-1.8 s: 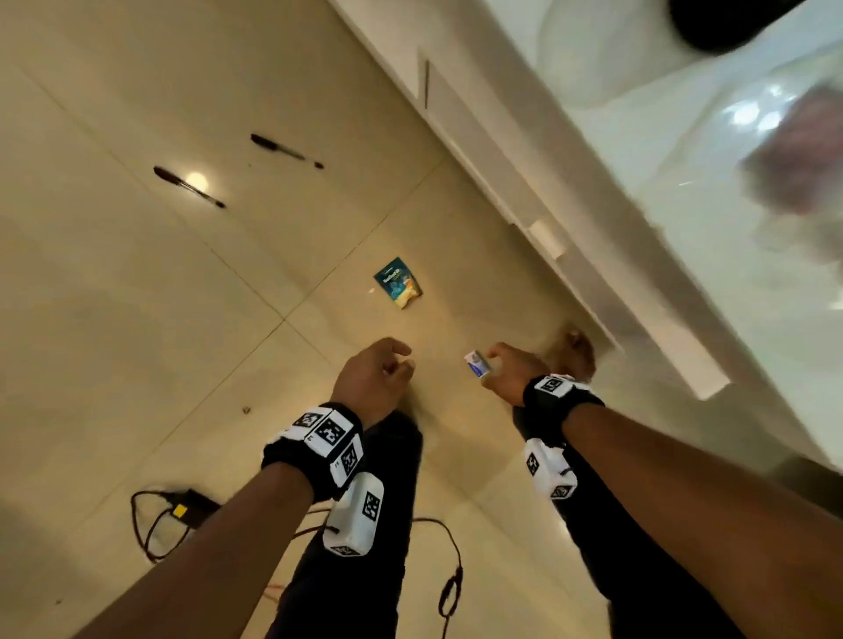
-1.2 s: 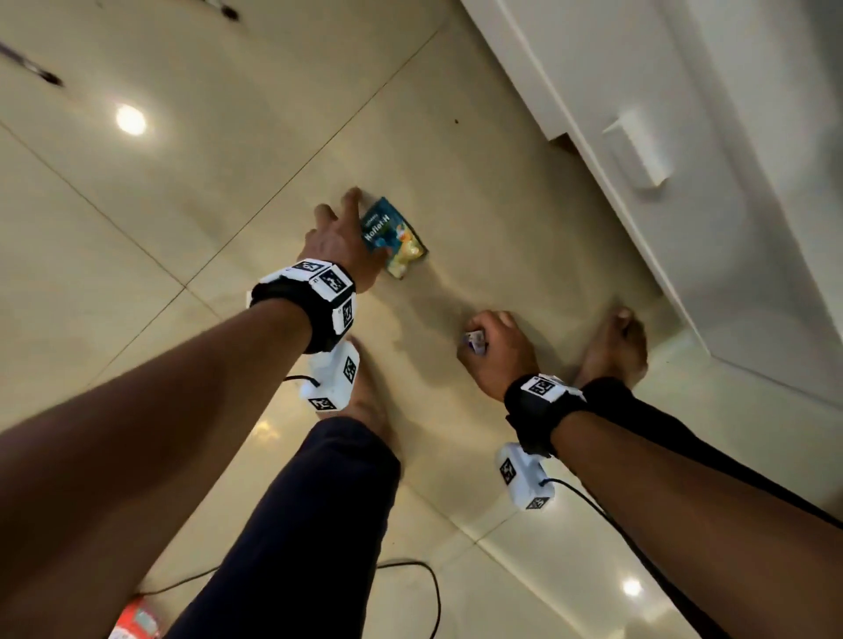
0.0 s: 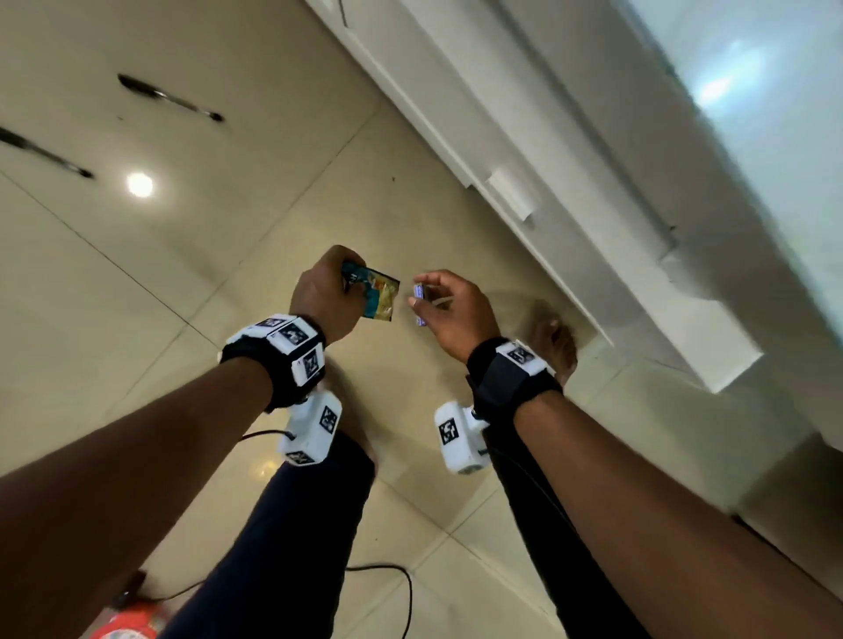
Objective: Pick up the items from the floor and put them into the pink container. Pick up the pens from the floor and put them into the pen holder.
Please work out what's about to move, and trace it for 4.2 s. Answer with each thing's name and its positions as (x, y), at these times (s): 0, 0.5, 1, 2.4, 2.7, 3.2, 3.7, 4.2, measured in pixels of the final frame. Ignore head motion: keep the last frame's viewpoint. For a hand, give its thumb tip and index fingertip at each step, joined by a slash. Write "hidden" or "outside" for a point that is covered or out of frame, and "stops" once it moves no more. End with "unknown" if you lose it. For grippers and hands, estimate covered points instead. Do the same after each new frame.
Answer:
black-capped clear pen: (45, 154) (45, 154) (45, 154) (45, 154) (45, 154) (79, 166) outside outside
black-capped clear pen: (170, 98) (170, 98) (170, 98) (170, 98) (170, 98) (161, 111) outside outside

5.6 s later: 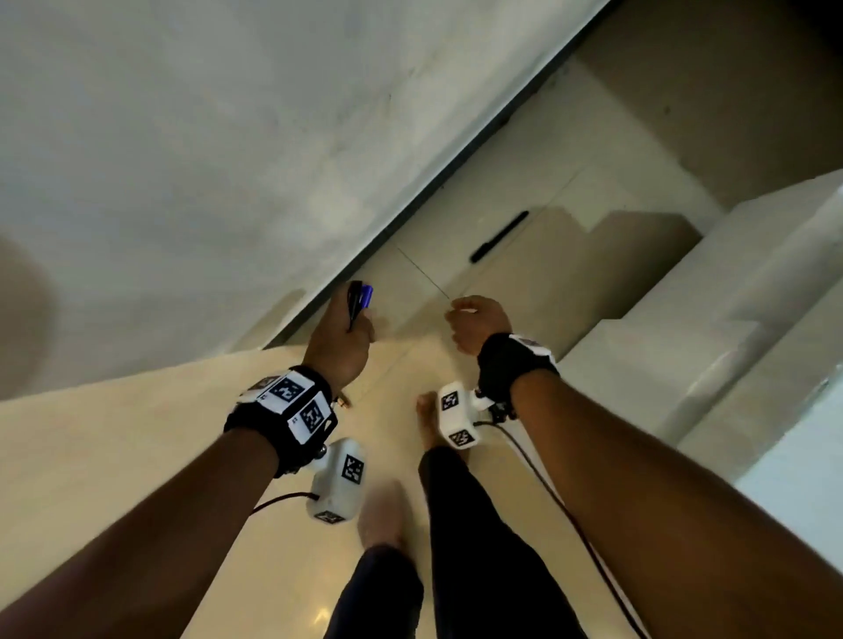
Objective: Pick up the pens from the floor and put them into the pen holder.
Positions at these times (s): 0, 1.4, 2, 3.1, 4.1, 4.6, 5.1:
black-capped clear pen: (353, 303) (506, 367) outside outside outside outside outside
black-capped clear pen: (356, 303) (509, 367) outside outside outside outside outside
blue-capped pen: (364, 300) (501, 355) outside outside outside outside outside
solid black pen: (499, 236) (512, 393) outside outside outside outside outside
left hand: (365, 311)/(369, 287) (522, 388)/(539, 363) outside outside outside outside outside
right hand: (442, 320)/(443, 316) (548, 413)/(541, 393) outside outside outside outside outside

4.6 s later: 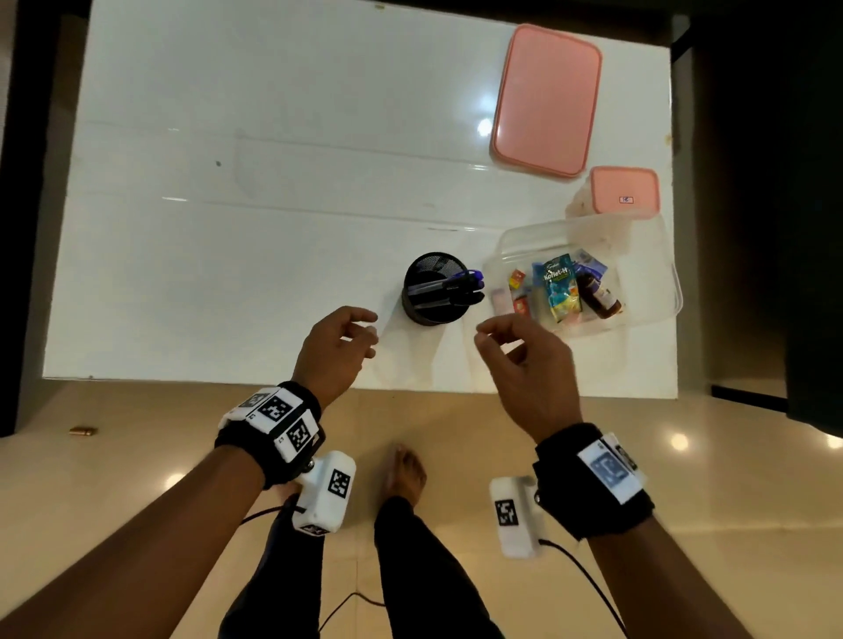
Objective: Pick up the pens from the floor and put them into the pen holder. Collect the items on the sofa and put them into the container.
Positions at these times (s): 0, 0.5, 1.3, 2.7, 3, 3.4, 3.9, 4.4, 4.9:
left hand: (370, 329)/(378, 320) (189, 518)/(193, 522) (132, 474)/(122, 465) outside outside outside outside outside outside
right hand: (480, 333)/(479, 331) (293, 513)/(297, 508) (77, 440)/(61, 431) (104, 103)/(136, 93) (95, 72)/(143, 53) (104, 54)/(143, 45) outside outside outside

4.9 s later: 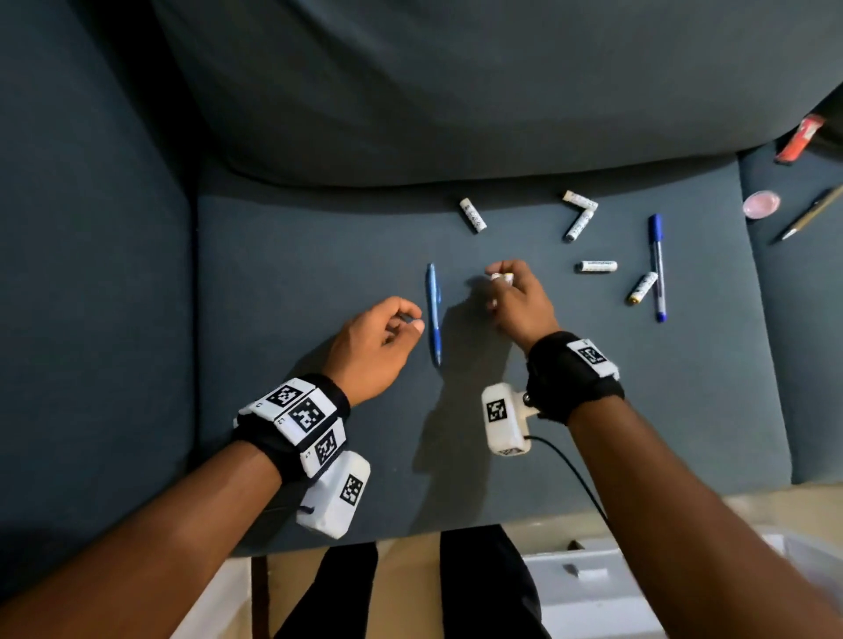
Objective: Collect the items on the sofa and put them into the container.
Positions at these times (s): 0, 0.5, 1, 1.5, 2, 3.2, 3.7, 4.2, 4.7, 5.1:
copper battery: hidden (491, 283) hidden hidden hidden hidden hidden hidden hidden outside
pair of white batteries: (501, 279) (503, 283) (478, 208) (501, 203) (626, 194) (618, 311) (462, 403) (395, 542) hidden hidden
white battery: (578, 224) (578, 224) (578, 227) (590, 245) hidden hidden hidden hidden hidden hidden
left hand: (413, 323)/(415, 318) (487, 250)/(506, 267) (482, 201)/(465, 219) (495, 214)/(478, 227) (595, 212)/(600, 201) (588, 322)/(600, 329) (469, 393)/(488, 392) (390, 463)/(431, 498) outside outside
right hand: (494, 282)/(486, 275) (536, 257)/(526, 238) (587, 236)/(579, 215) (586, 249)/(586, 238) (661, 270)/(667, 279) (606, 310)/(590, 318) (474, 383)/(457, 385) (374, 512)/(389, 474) outside outside

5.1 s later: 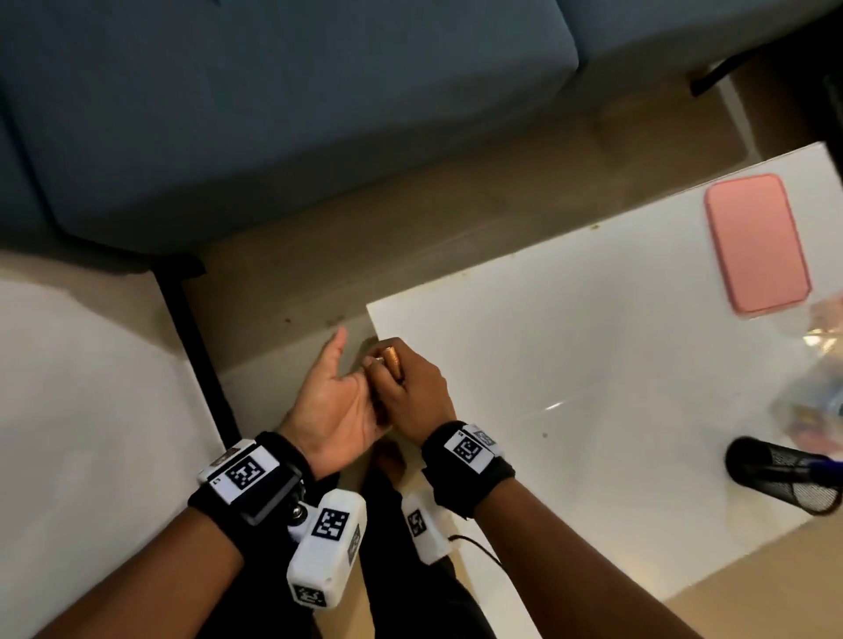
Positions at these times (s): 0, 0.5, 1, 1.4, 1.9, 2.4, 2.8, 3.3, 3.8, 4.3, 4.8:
copper battery: (391, 361) (456, 492) (556, 632) outside outside outside outside outside outside outside outside
pair of white batteries: hidden hidden (512, 557) (651, 605) outside outside outside outside outside outside outside
small pink lid: hidden hidden outside outside outside outside outside outside (822, 350) (806, 357) (810, 357)
small clear container: hidden hidden outside outside outside outside outside (823, 324) (783, 362) (769, 369) (757, 355)
left hand: (349, 325)/(417, 352) (442, 456)/(452, 442) (460, 558)/(464, 548) (541, 592)/(546, 597) outside outside outside outside (833, 344)/(835, 324) (822, 368)/(810, 321) (821, 366)/(812, 325)
right hand: (367, 358)/(369, 361) (429, 428)/(416, 424) (511, 535)/(495, 529) (650, 585)/(636, 576) outside outside outside outside outside outside outside

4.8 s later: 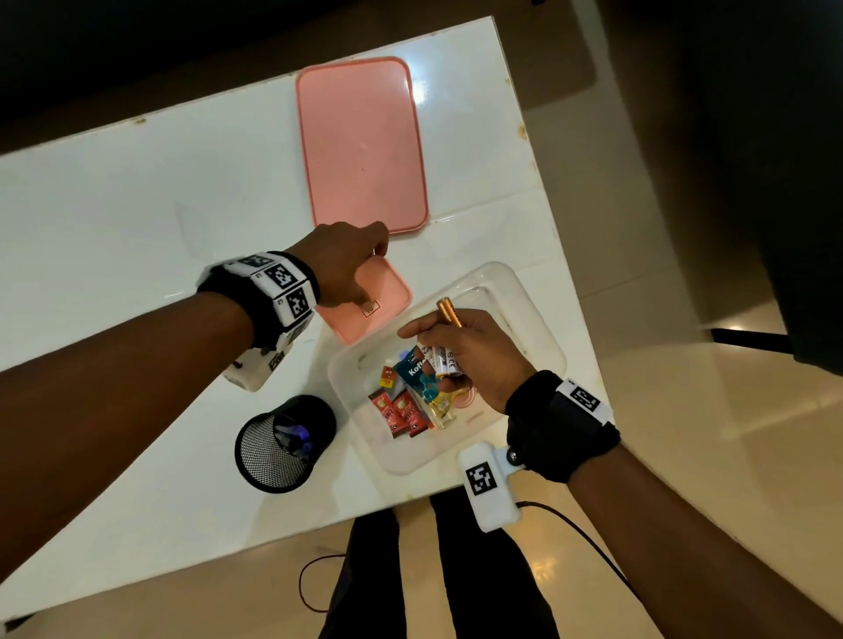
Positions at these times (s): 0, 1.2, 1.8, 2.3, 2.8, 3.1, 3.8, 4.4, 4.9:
copper battery: (449, 312) (306, 300) (229, 295) (252, 293) (256, 316) stops
pair of white batteries: (441, 358) (426, 308) (382, 298) (351, 291) (349, 290) stops
small pink lid: (365, 298) (154, 341) (135, 387) (125, 391) (113, 395) (113, 395) (113, 395) (113, 395) (102, 398)
small clear container: (367, 316) (367, 316) (367, 316) (341, 290) (348, 287) (347, 283) (347, 286) (336, 287) (334, 290)
left hand: (372, 310)/(376, 256) (207, 284)/(196, 282) (228, 322)/(223, 296) (312, 290)/(311, 258) (325, 288)/(325, 265) (330, 287)/(324, 260) (316, 286)/(326, 255) (252, 333)/(234, 288) (245, 378)/(231, 318)
right hand: (424, 335)/(402, 333) (386, 293)/(364, 293) (321, 280)/(305, 287) (331, 279)/(319, 282) (350, 282)/(330, 272) (350, 273)/(334, 254) (354, 276)/(343, 274) (345, 286)/(330, 242) (339, 307)/(329, 250)

